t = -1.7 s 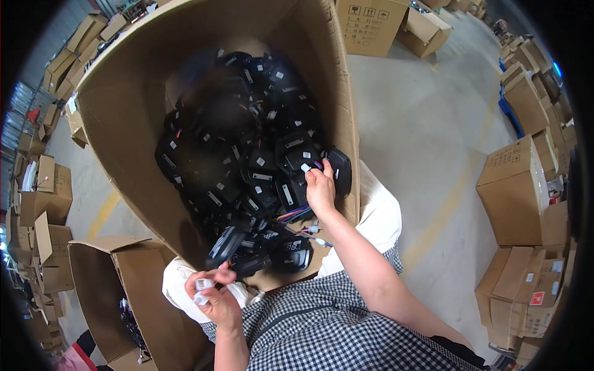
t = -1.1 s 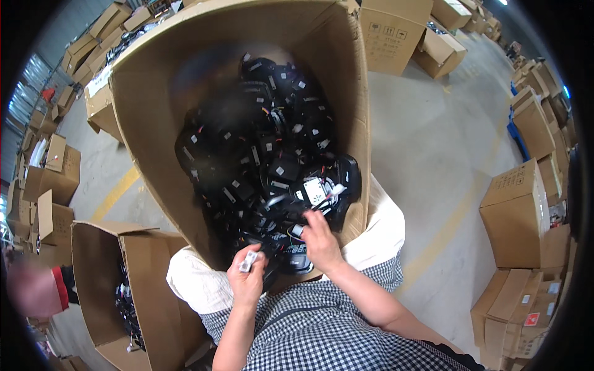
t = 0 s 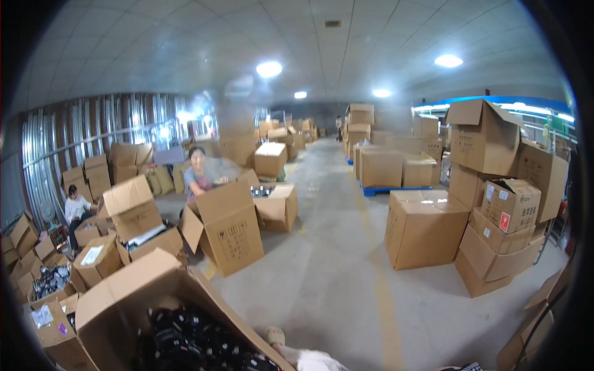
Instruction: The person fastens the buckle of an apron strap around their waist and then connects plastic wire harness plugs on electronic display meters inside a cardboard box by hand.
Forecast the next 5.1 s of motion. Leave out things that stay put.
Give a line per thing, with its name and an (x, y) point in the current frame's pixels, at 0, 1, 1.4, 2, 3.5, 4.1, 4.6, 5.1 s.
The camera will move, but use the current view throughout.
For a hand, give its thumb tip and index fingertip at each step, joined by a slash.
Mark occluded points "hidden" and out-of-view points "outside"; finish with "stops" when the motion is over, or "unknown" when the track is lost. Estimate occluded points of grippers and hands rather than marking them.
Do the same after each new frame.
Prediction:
right hand: outside outside outside outside outside outside outside (218, 365)/(216, 369)

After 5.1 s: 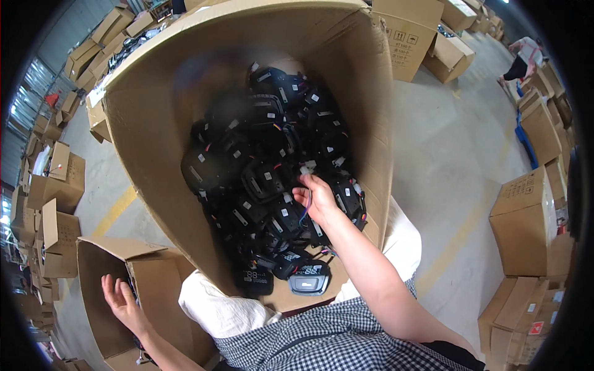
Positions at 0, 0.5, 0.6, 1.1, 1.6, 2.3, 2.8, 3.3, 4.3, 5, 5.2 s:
multicolored test cable with white plug: (304, 213) (312, 252) (312, 254) (317, 269) (318, 268) (316, 279) (313, 249) (294, 248) (326, 257) (335, 266) (334, 265)
bunch of black display meters: (290, 218) (281, 255) (270, 273) (278, 284) (272, 280) (285, 284) (288, 277) (279, 273) (294, 275) (301, 280) (301, 280)
left hand: (120, 286)/(106, 277) (294, 283)/(282, 263) (303, 293)/(302, 281) (306, 299)/(301, 289) (315, 301)/(312, 292) (317, 307)/(313, 303) (285, 297)/(282, 291) (280, 288)/(280, 283) (308, 299)/(308, 287) (314, 310)/(312, 302) (313, 310)/(312, 303)
right hand: (307, 174)/(300, 176) (290, 292)/(287, 288) (301, 305)/(299, 303) (317, 292)/(319, 300) (332, 285)/(329, 293) (315, 303)/(319, 307) (308, 227)/(304, 233) (289, 222)/(289, 220) (316, 299)/(310, 293) (330, 300)/(332, 298) (328, 303)/(329, 300)

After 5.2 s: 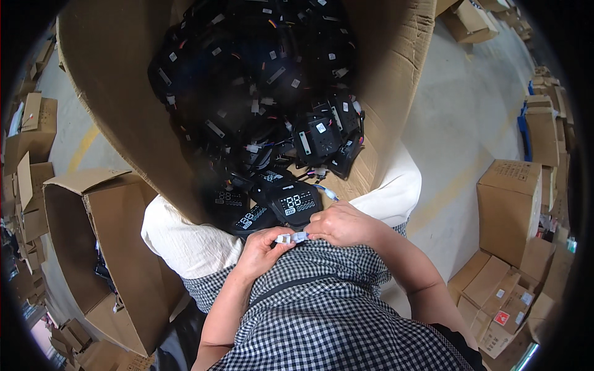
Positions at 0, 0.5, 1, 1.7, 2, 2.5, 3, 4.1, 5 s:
multicolored test cable with white plug: (323, 190) (301, 191) (296, 190) (290, 189) (277, 195) (311, 182) (301, 193) (289, 163) (349, 181)
bunch of black display meters: (281, 206) (268, 211) (251, 211) (253, 218) (258, 222) (264, 199) (263, 206) (132, 245) hidden
left hand: (294, 244)/(293, 235) (285, 241)/(282, 230) (284, 246)/(278, 236) (284, 245)/(277, 238) (270, 241)/(266, 240) (273, 233)/(269, 217) (277, 238)/(272, 228) (88, 309)/(90, 288) (81, 256)/(70, 254)
right hand: (312, 237)/(313, 234) (297, 215)/(298, 212) (243, 166)/(246, 161) (239, 161)/(240, 161) (234, 165)/(233, 169) (283, 238)/(283, 232) (289, 240)/(293, 243) (298, 165)/(302, 165) (353, 188)/(352, 184)

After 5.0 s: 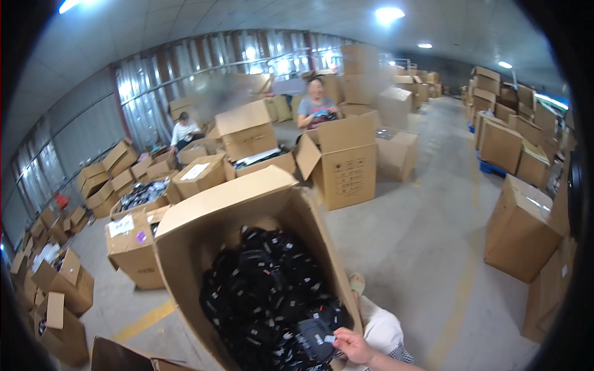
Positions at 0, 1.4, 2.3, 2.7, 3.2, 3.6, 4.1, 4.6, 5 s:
multicolored test cable with white plug: (329, 340) (324, 352) (326, 358) (323, 365) (309, 363) (313, 349) (315, 354) (314, 348) (329, 347)
bunch of black display meters: (316, 339) (302, 368) (300, 370) (293, 367) outside outside outside outside outside
left hand: outside outside outside outside outside/(278, 370) outside/(289, 370) outside outside outside/(262, 368)
right hand: (333, 342)/(333, 342) outside (338, 344)/(339, 346) (337, 360)/(339, 359) (299, 351)/(302, 350) (298, 369)/(301, 367) outside (325, 341)/(325, 340) (331, 349)/(329, 352)

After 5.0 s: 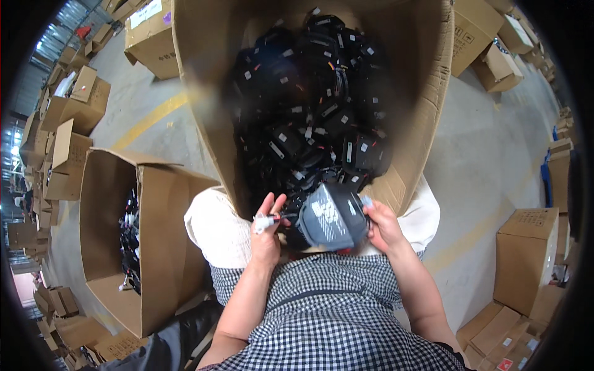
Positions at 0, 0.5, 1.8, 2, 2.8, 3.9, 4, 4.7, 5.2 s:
multicolored test cable with white plug: (366, 202) (340, 191) (350, 192) (345, 185) (350, 208) (342, 206) (342, 205) (352, 213) (352, 195)
bunch of black display meters: (316, 221) (300, 211) (317, 212) (313, 218) (332, 217) (311, 220) (311, 220) (126, 232) (116, 272)
left hand: (278, 213)/(273, 195) (292, 227)/(293, 222) (293, 243)/(292, 239) (292, 242)/(289, 236) (311, 241)/(310, 226) (297, 254)/(296, 246) (293, 243)/(290, 236) (110, 224)/(105, 221) (128, 216)/(108, 202)
right hand: (367, 208)/(362, 209) (329, 214)/(329, 212) (370, 155)/(371, 154) (354, 138)/(354, 141) (312, 247)/(304, 238) (342, 245)/(338, 241) (345, 232)/(340, 228) (370, 208)/(365, 210) (368, 162)/(366, 164)

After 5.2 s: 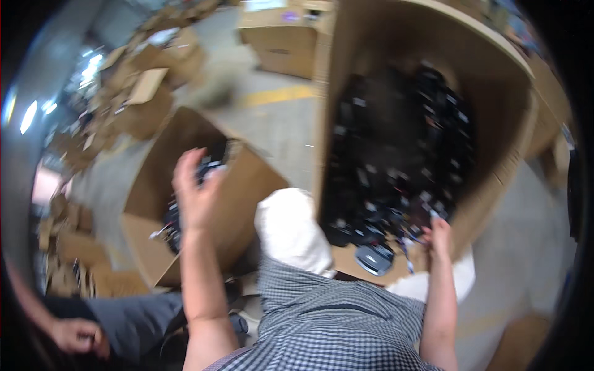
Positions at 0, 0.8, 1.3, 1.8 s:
left hand: (216, 174)/(202, 153) (195, 42)/(213, 10) (120, 278)/(129, 289) (212, 324)/(196, 313)
right hand: (434, 217)/(431, 218) (446, 278)/(447, 259) (374, 293)/(368, 278) (259, 308)/(247, 311)

